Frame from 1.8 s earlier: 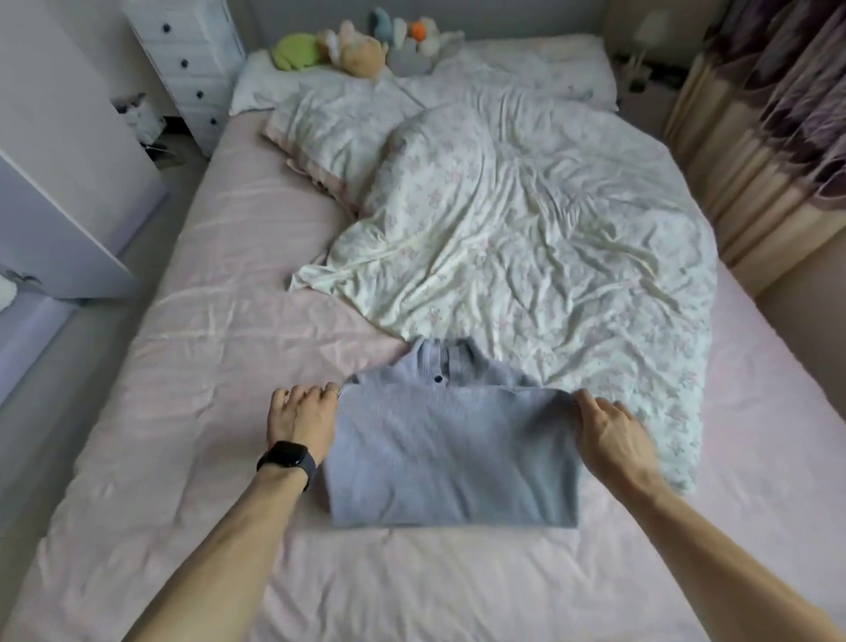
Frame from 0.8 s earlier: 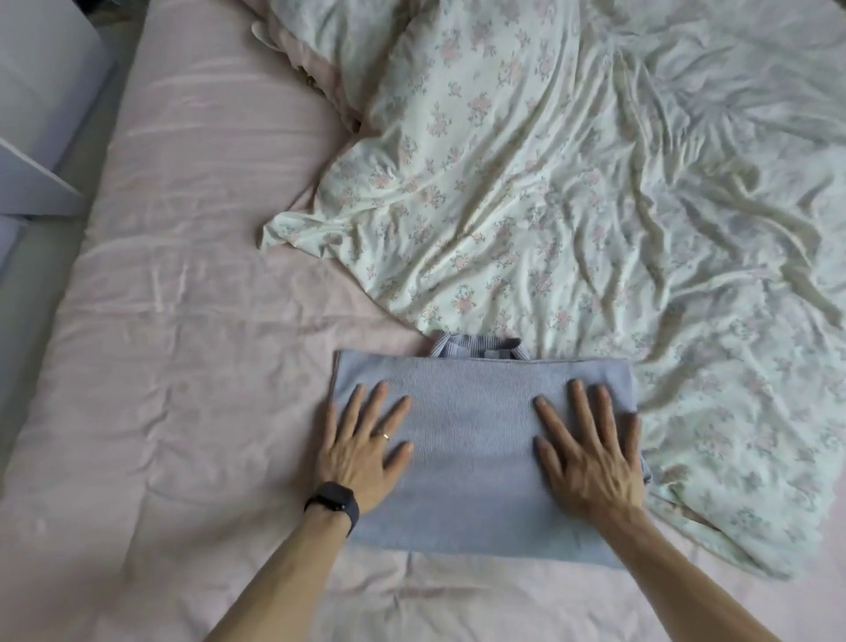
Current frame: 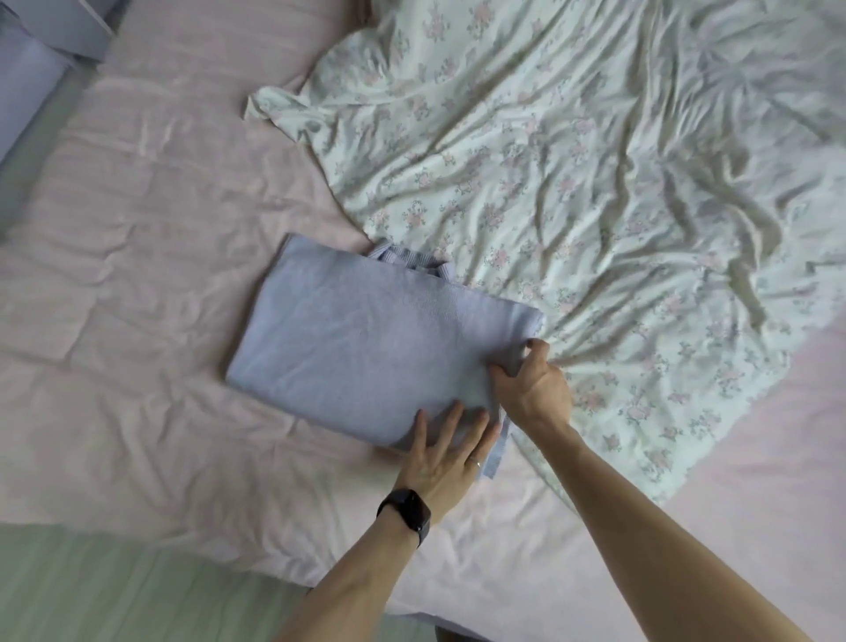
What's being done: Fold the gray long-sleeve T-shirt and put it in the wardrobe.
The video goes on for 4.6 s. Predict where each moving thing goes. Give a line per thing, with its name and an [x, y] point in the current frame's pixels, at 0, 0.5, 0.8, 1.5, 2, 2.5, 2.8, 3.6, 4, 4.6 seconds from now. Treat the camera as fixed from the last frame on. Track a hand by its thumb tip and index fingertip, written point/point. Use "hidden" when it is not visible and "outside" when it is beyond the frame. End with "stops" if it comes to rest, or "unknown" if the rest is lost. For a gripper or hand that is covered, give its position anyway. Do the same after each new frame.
gray long-sleeve T-shirt: [383, 349] [337, 344] [312, 346] [299, 321] [318, 328] [315, 328] [316, 327] [211, 273] hidden hidden
left hand: [461, 466]/[482, 434] [377, 421]/[369, 394] [262, 369]/[261, 368] [289, 351]/[304, 315] [308, 337]/[319, 301] [280, 328]/[274, 288] [282, 330]/[262, 282] [192, 315]/[206, 268] unknown
right hand: [494, 364]/[527, 351] [430, 308]/[428, 267] [314, 284]/[322, 256] [324, 323]/[337, 292] [341, 318]/[363, 277] [340, 334]/[385, 303] [328, 334]/[387, 297] [238, 311]/[207, 244] unknown

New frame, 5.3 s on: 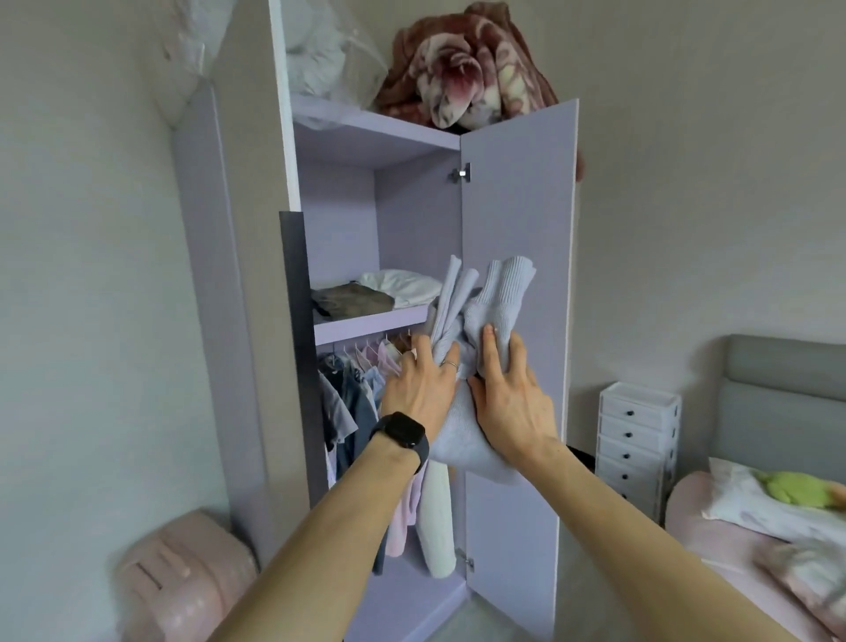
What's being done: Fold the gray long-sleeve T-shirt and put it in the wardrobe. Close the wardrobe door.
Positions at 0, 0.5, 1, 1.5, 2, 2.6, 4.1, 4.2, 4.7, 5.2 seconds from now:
gray long-sleeve T-shirt: [469, 364] [453, 292] [400, 265] [296, 290] [293, 297] [290, 300] [302, 288] [302, 288] [302, 288] hidden
wardrobe door with long black handle: [275, 318] [275, 318] [275, 318] [275, 318] [275, 318] [275, 318] [275, 318] [275, 318] [335, 340] [407, 312]
left hand: [447, 399]/[444, 373] [445, 299]/[438, 281] [392, 268]/[385, 253] [285, 278]/[269, 277] [277, 275]/[270, 268] [283, 286]/[265, 284] [347, 371]/[332, 362] [359, 385]/[344, 372] [329, 371]/[319, 360] [416, 338]/[397, 324]
right hand: [475, 371]/[491, 324] [456, 294]/[464, 269] [402, 265]/[408, 244] [299, 274]/[302, 256] [293, 279]/[290, 274] [290, 282]/[287, 281] [363, 366]/[349, 353] [370, 385]/[355, 370] [351, 437]/[324, 391] [412, 380]/[401, 362]

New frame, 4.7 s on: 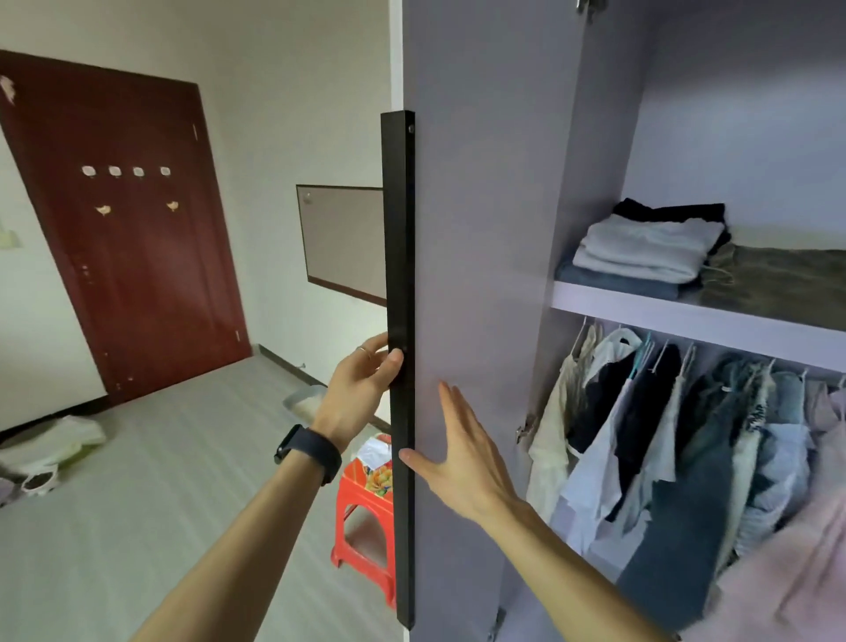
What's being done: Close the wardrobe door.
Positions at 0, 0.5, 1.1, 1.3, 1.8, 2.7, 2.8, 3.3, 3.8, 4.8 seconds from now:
wardrobe door with long black handle: [469, 324] [594, 342] [663, 266] [661, 250] [802, 382] stops
left hand: [401, 352]/[409, 334] [632, 411]/[631, 361] [676, 400]/[701, 339] [673, 390]/[700, 332] outside outside outside [817, 442]/[762, 389] [799, 411]/[777, 412] [758, 315]/[754, 255]
right hand: [403, 446]/[447, 378] [602, 478]/[627, 435] [770, 423]/[789, 409] [770, 410]/[785, 387] unknown

